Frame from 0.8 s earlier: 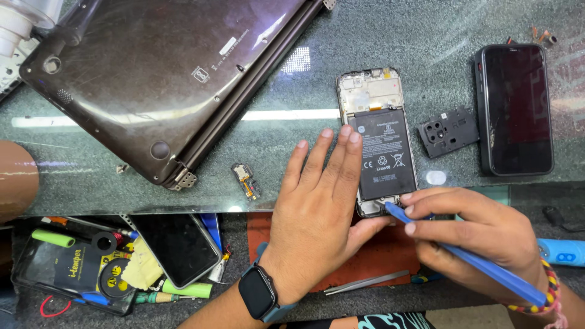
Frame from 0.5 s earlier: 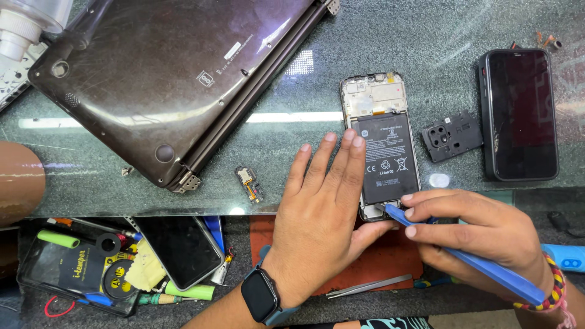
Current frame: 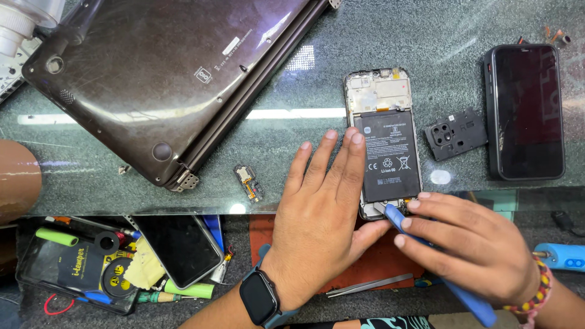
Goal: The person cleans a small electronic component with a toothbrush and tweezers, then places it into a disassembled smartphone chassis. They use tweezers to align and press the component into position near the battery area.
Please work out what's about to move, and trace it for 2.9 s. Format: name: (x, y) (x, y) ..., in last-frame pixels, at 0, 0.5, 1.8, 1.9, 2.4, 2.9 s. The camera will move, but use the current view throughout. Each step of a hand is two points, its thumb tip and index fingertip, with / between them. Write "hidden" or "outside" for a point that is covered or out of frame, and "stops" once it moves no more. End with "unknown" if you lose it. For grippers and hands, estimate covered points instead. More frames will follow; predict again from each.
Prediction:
blue plastic pry tool: (441, 265) (424, 261) (411, 261) (409, 259) (403, 255) (410, 263)
right hand: (423, 257)/(404, 232) (412, 256)/(393, 240) (401, 253)/(384, 239) (400, 252)/(383, 240) (391, 249)/(377, 243) (402, 252)/(387, 241)

